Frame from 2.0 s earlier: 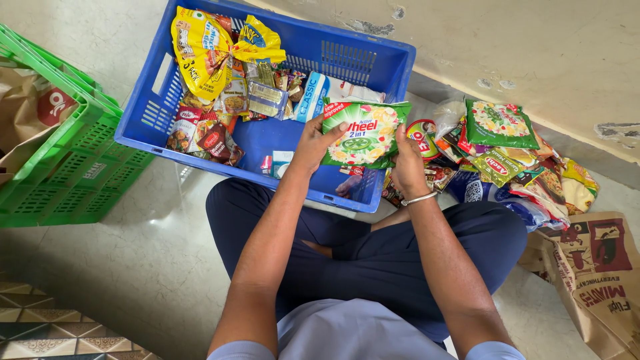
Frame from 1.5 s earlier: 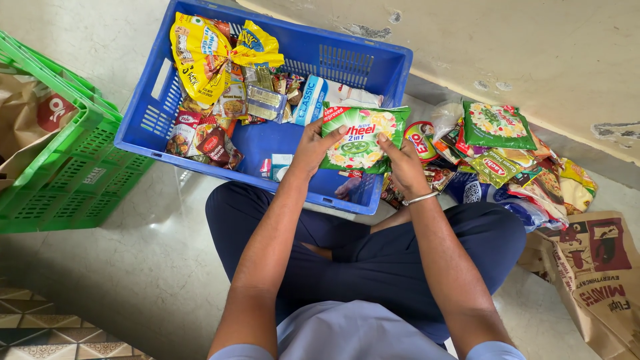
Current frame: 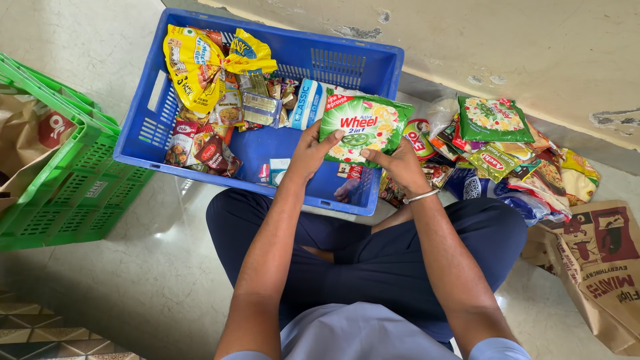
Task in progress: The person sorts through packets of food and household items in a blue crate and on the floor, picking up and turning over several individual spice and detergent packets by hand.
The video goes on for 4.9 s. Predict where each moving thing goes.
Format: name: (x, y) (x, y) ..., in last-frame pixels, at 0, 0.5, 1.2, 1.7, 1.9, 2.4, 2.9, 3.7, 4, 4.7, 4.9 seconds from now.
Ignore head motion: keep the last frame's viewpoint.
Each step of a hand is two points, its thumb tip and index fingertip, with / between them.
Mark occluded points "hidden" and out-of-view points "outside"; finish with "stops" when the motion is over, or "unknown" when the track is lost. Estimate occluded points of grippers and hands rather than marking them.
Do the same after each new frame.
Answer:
green Wheel detergent packet: (364, 127) (368, 135) (508, 131) (504, 121) stops
dark red Mutton Masala packet: (215, 154) (215, 154) (215, 154) (215, 154) (215, 154) (215, 154) (223, 156) (267, 139) (313, 126) (334, 129) (348, 112)
left hand: (340, 133)/(344, 121) (345, 140)/(348, 131) (340, 135)/(347, 130) (336, 131)/(341, 127) (331, 126)/(333, 124) (256, 119)/(241, 111) (215, 130)/(211, 125) (269, 140)/(265, 138) (303, 123)/(301, 120) (309, 112)/(318, 113) (342, 137)/(344, 127)
right hand: (365, 153)/(366, 135) (387, 136)/(381, 131) (523, 139)/(514, 127) (534, 133)/(582, 141) (433, 129)/(465, 106) (331, 180)/(331, 163) (330, 176)/(333, 161) (329, 176)/(331, 160) (330, 174)/(334, 157) (347, 154)/(350, 142) (359, 137)/(361, 130)

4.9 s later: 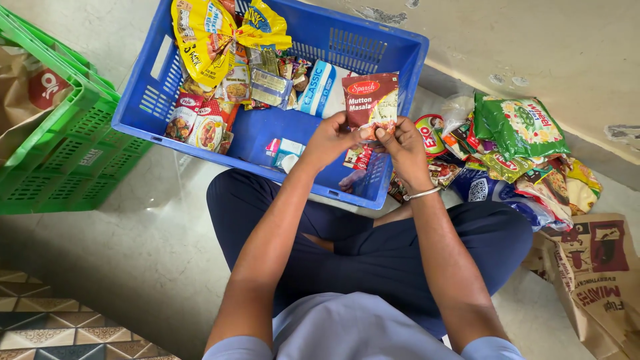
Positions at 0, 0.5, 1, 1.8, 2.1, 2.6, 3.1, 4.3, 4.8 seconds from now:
dark red Mutton Masala packet: (371, 103) (379, 119) (383, 115) (388, 127) (394, 126) (397, 124) (396, 121) (357, 122) (375, 113)
left hand: (362, 129)/(364, 118) (367, 137)/(369, 131) (368, 142)/(366, 133) (369, 142)/(367, 142) (367, 139)/(367, 133) (362, 134)/(358, 135) (366, 129)/(352, 112) (343, 110)/(355, 107) (359, 121)/(361, 122)
right hand: (379, 130)/(381, 123) (397, 121)/(388, 124) (405, 118)/(392, 121) (415, 120)/(403, 114) (412, 117)/(403, 111) (424, 114)/(414, 107) (430, 116)/(418, 109) (369, 140)/(374, 120) (381, 131)/(380, 127)

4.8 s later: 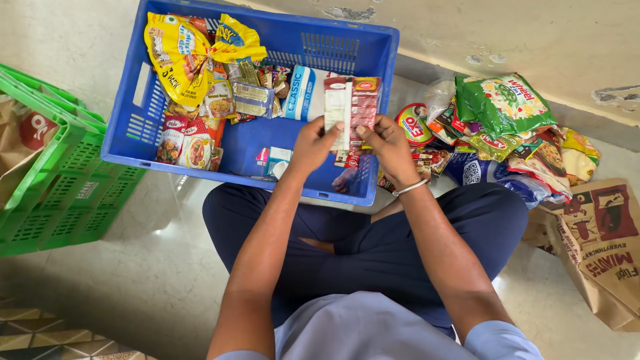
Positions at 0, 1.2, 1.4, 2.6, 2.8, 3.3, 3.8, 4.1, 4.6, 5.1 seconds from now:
dark red Mutton Masala packet: (352, 112) (400, 108) (382, 136) (380, 138) (380, 139) (381, 139) (381, 139) (358, 137) (352, 123) (355, 124)
left hand: (337, 121)/(341, 122) (335, 120)/(338, 135) (330, 122)/(342, 135) (351, 143)/(351, 149) (351, 143)/(351, 149) (352, 143)/(352, 149) (351, 142)/(351, 148) (342, 134)/(342, 140) (326, 121)/(330, 128) (347, 139)/(346, 137)
right hand: (359, 129)/(359, 125) (420, 115)/(418, 98) (396, 130)/(396, 116) (396, 122)/(398, 110) (397, 121)/(398, 110) (397, 121)/(397, 111) (398, 122)/(398, 111) (375, 144)/(389, 102) (361, 141)/(358, 125) (384, 119)/(366, 114)

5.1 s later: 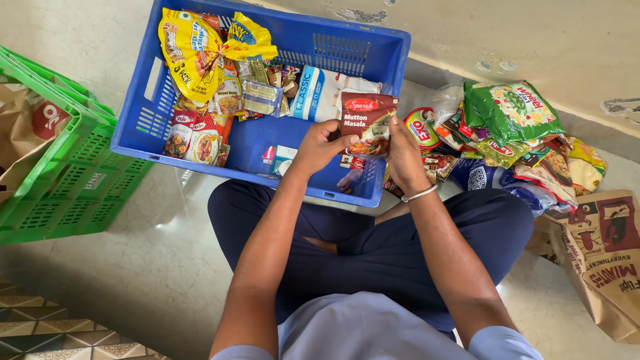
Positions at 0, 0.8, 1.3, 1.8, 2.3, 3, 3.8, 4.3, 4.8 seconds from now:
dark red Mutton Masala packet: (366, 123) (568, 115) (545, 140) (555, 152) (569, 167) stops
light blue and white sachet: (284, 160) (284, 160) (284, 160) (284, 160) (301, 175) (353, 130) (343, 146) (341, 140) (342, 129)
left hand: (356, 139)/(355, 136) (356, 141)/(348, 120) (350, 156)/(344, 140) (294, 153)/(296, 147) (298, 162)/(303, 159) (340, 115)/(341, 113) (339, 115)/(341, 124) (332, 108)/(336, 118) (323, 104)/(329, 114)
right hand: (394, 120)/(376, 115) (583, 124)/(580, 121) (596, 129)/(588, 120) (552, 116)/(586, 108) (523, 116)/(541, 107) (375, 127)/(371, 126) (367, 135)/(365, 137) (367, 136)/(367, 137) (373, 131)/(371, 138)

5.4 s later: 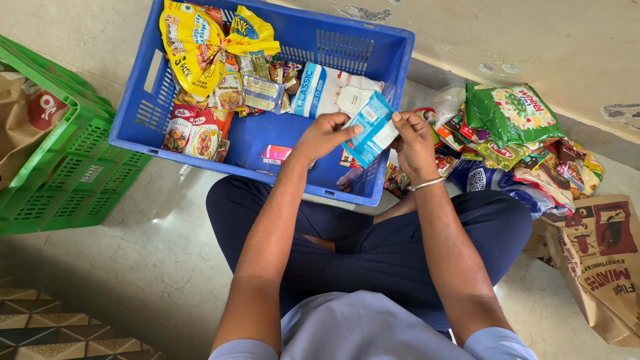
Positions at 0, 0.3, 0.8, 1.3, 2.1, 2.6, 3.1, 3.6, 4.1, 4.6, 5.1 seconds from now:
light blue and white sachet: (371, 129) (369, 118) (369, 115) (369, 141) (375, 120) (380, 122) (374, 126) (368, 123) (486, 98) (525, 121) (525, 121)
left hand: (358, 129)/(356, 134) (358, 126)/(355, 129) (356, 121)/(356, 123) (355, 122)/(357, 119) (349, 118)/(352, 120) (355, 124)/(359, 119) (360, 127)/(363, 122) (352, 121)/(356, 122) (346, 117)/(350, 111) (344, 119)/(339, 111) (298, 162)/(296, 156)
right hand: (398, 115)/(391, 120) (396, 117)/(387, 121) (373, 134)/(374, 128) (377, 133)/(378, 130) (391, 120)/(396, 106) (396, 121)/(406, 100) (389, 124)/(390, 117) (381, 127)/(385, 117) (496, 111)/(494, 112) (518, 114)/(505, 115) (444, 107)/(448, 99)

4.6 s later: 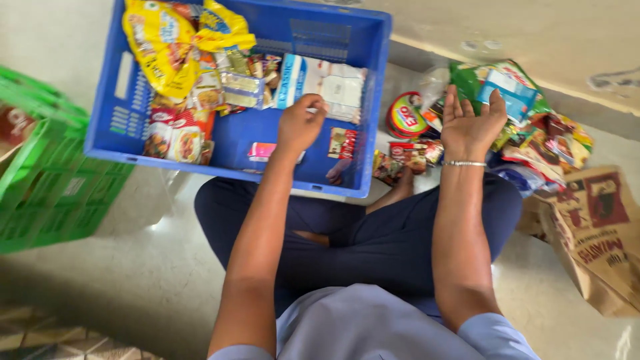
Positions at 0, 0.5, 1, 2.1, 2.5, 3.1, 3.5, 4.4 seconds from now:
small red and cream spice sachet: (343, 144) (343, 144) (343, 144) (345, 143) (343, 135) (340, 119) (336, 127) (328, 116)
left hand: (325, 110)/(319, 102) (283, 157)/(281, 151) (286, 164)/(284, 159) (339, 149)/(349, 139) (330, 158)/(335, 148) (337, 121)/(331, 117) (337, 121)/(335, 115) (339, 127)/(336, 120)
right hand: (498, 93)/(486, 94) (422, 91)/(427, 82) (428, 91)/(431, 82) (428, 88)/(428, 82) (431, 90)/(431, 84) (412, 98)/(408, 95) (350, 128)/(354, 117) (351, 125)/(349, 124)

